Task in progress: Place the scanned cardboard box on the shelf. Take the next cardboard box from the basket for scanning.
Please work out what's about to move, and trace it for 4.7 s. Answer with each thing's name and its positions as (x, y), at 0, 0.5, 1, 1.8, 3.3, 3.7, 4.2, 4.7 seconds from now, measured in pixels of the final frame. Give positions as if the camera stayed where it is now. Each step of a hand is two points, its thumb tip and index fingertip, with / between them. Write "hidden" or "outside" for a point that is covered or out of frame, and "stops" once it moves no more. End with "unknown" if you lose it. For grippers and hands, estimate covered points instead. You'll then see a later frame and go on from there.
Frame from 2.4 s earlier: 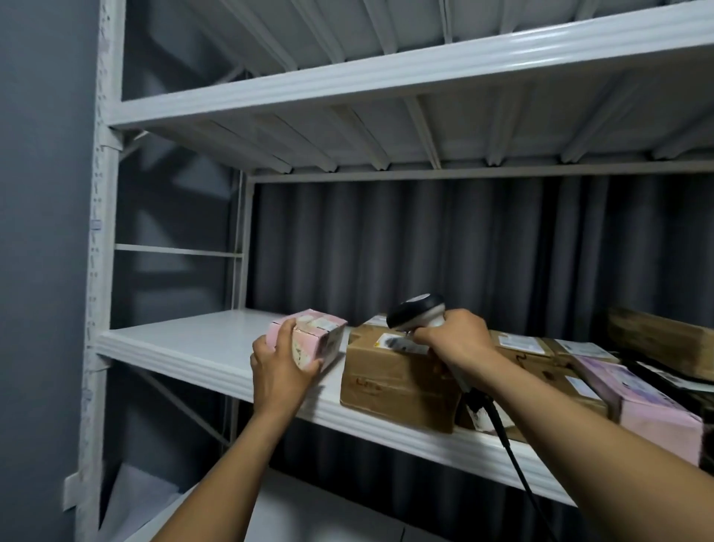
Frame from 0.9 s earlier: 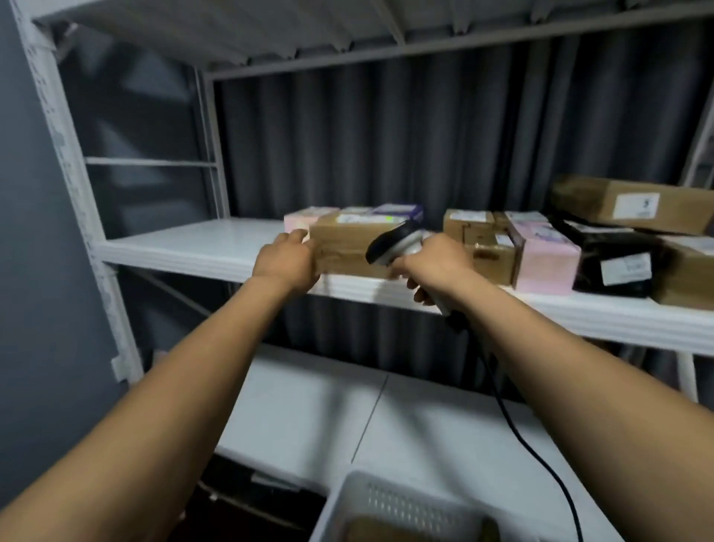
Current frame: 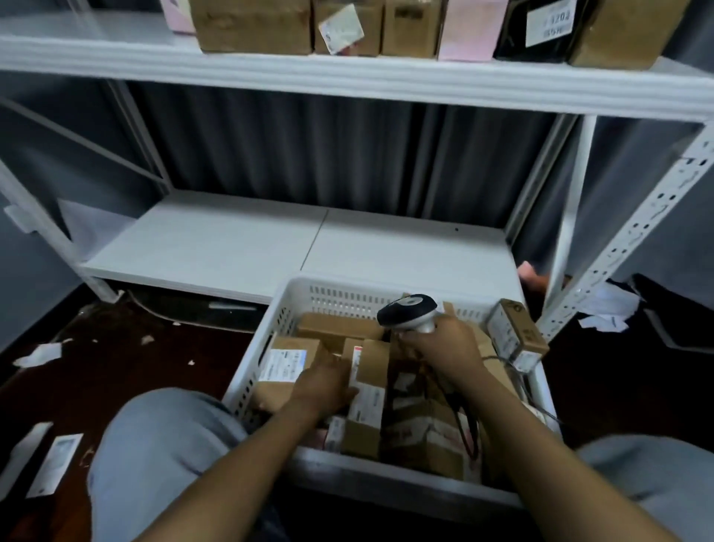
black and grey barcode scanner: (415, 320) (434, 347) (450, 314) (464, 312) (428, 311) (421, 311) (358, 214) outside
long narrow cardboard box: (365, 397) (364, 379) (370, 350) (370, 330) (319, 306) (317, 305) (265, 246) (196, 63)
left hand: (356, 389)/(348, 362) (374, 419)/(346, 374) (343, 380)/(338, 341) (319, 345)/(309, 310) (295, 345)/(264, 314) (294, 347)/(262, 319) (218, 257)/(207, 269) (116, 46)/(103, 66)
right hand: (404, 334)/(413, 340) (424, 361)/(436, 373) (433, 318)/(435, 317) (448, 305)/(444, 299) (418, 327)/(431, 334) (411, 327)/(421, 329) (349, 231)/(360, 237) outside/(327, 27)

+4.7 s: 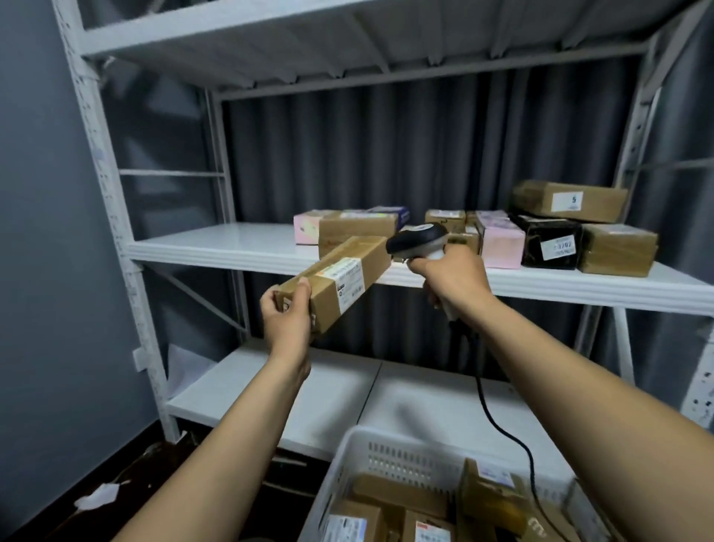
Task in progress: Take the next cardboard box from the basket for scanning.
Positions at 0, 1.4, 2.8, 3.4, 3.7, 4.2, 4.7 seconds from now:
black and grey barcode scanner: (424, 249) (497, 184) (509, 216) (530, 417) (549, 509) outside outside
long narrow cardboard box: (337, 282) (423, 191) (429, 197) (424, 221) (424, 221) hidden hidden
left hand: (305, 279)/(288, 285) (433, 201)/(424, 181) (446, 221)/(430, 199) (433, 414)/(410, 389) (447, 527)/(428, 491) outside outside
right hand: (411, 260)/(420, 271) (489, 191)/(497, 197) (501, 225)/(509, 234) (522, 433)/(540, 447) (544, 527)/(562, 532) outside outside

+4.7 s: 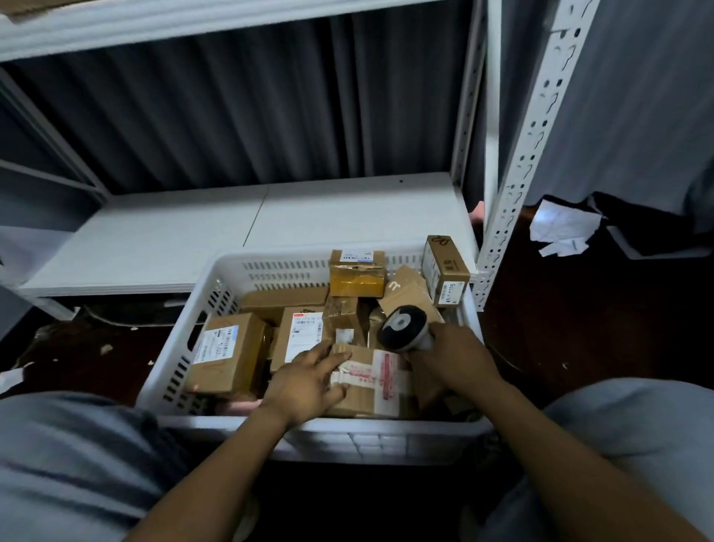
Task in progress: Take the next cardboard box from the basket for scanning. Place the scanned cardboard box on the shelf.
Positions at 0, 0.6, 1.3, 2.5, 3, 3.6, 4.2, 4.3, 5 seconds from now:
black and grey barcode scanner: (408, 333) (403, 318) (399, 278) (355, 302) (360, 297) (353, 295) (207, 182) (130, 141) outside
cardboard box with red and white tape, marked 6-2: (370, 381) (357, 371) (324, 315) (278, 334) (267, 348) (273, 344) (126, 268) (54, 242) outside
left hand: (350, 383)/(349, 345) (327, 404)/(318, 335) (285, 330)/(291, 330) (256, 346)/(251, 300) (243, 358)/(239, 314) (244, 352)/(244, 312) (84, 252)/(125, 257) (5, 222)/(59, 231) outside
right hand: (403, 344)/(416, 344) (397, 333)/(409, 327) (380, 284)/(384, 283) (352, 323)/(356, 314) (363, 322)/(371, 322) (356, 319)/(362, 314) (182, 202)/(201, 208) (109, 165)/(128, 177) outside

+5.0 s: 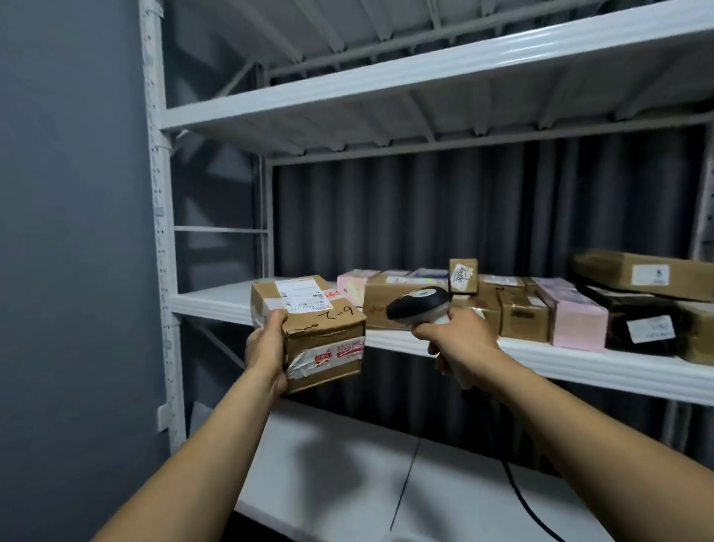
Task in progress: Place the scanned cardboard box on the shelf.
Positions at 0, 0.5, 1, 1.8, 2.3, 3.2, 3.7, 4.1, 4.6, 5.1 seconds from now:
black and grey barcode scanner: (426, 315) (404, 285) (389, 288) (408, 281) (407, 280) (538, 516) outside outside outside outside
cardboard box with red and white tape, marked 6-2: (310, 330) (330, 307) (334, 302) (331, 293) (337, 290) (326, 291) stops
left hand: (291, 312)/(297, 318) (294, 264)/(303, 288) (322, 289)/(314, 270) (354, 293)/(328, 269) (357, 290)/(335, 266) (439, 516)/(431, 469) outside outside outside outside
right hand: (416, 327)/(424, 333) (395, 294)/(401, 296) (379, 297)/(385, 298) (400, 289)/(412, 292) (400, 288)/(410, 290) outside outside outside outside outside

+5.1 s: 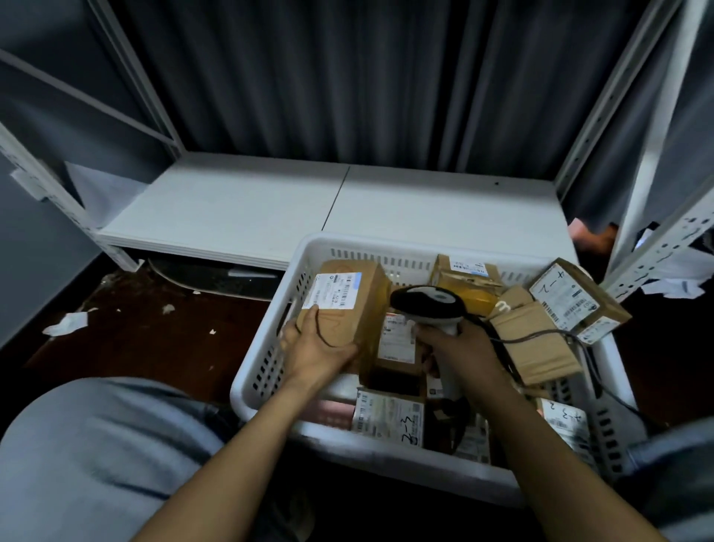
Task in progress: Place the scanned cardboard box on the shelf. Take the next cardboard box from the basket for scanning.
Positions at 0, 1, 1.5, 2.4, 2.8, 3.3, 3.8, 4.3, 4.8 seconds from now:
black and grey barcode scanner: (434, 316) (485, 360) (476, 345) (475, 334) (407, 238) outside outside outside outside
cardboard box with yellow tape and 2017 sticker: (346, 308) (394, 360) (358, 362) (350, 355) (278, 290) outside outside outside outside
left hand: (362, 340)/(314, 302) (372, 382)/(352, 312) (330, 389)/(326, 316) (325, 375)/(316, 316) (241, 288)/(265, 288) outside/(16, 26) outside outside outside
right hand: (415, 326)/(419, 327) (458, 360)/(446, 355) (470, 372)/(475, 350) (471, 365)/(472, 345) (390, 261)/(399, 262) outside/(210, 5) outside outside outside

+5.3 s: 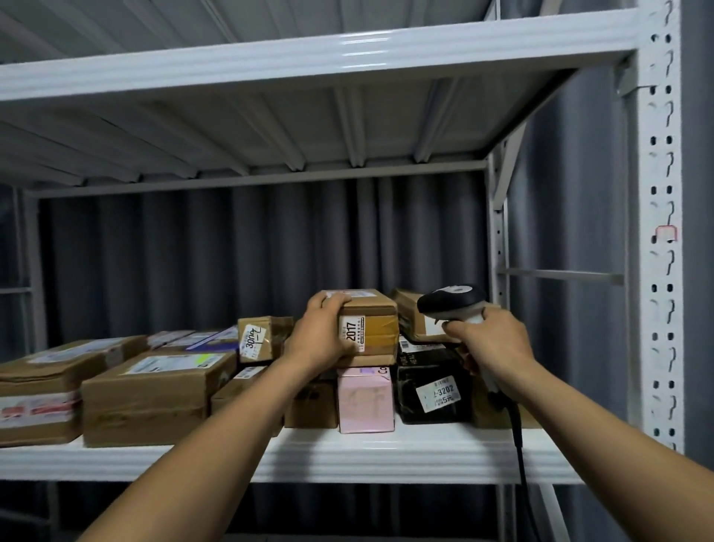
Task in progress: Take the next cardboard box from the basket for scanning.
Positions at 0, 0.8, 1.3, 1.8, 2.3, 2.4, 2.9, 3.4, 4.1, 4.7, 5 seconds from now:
black and grey barcode scanner: (459, 312) (457, 321) (454, 321) outside outside outside outside outside outside outside outside
cardboard box with yellow tape and 2017 sticker: (361, 326) (376, 315) (377, 315) (372, 327) (372, 327) (372, 327) (372, 327) (372, 327) (372, 327) (372, 327) hidden
left hand: (357, 343)/(348, 295) (362, 330)/(357, 292) (358, 320)/(350, 287) (343, 526)/(332, 452) outside outside outside outside outside outside outside
right hand: (447, 321)/(454, 326) (442, 330)/(454, 341) (442, 336)/(450, 337) outside outside outside outside outside outside outside outside

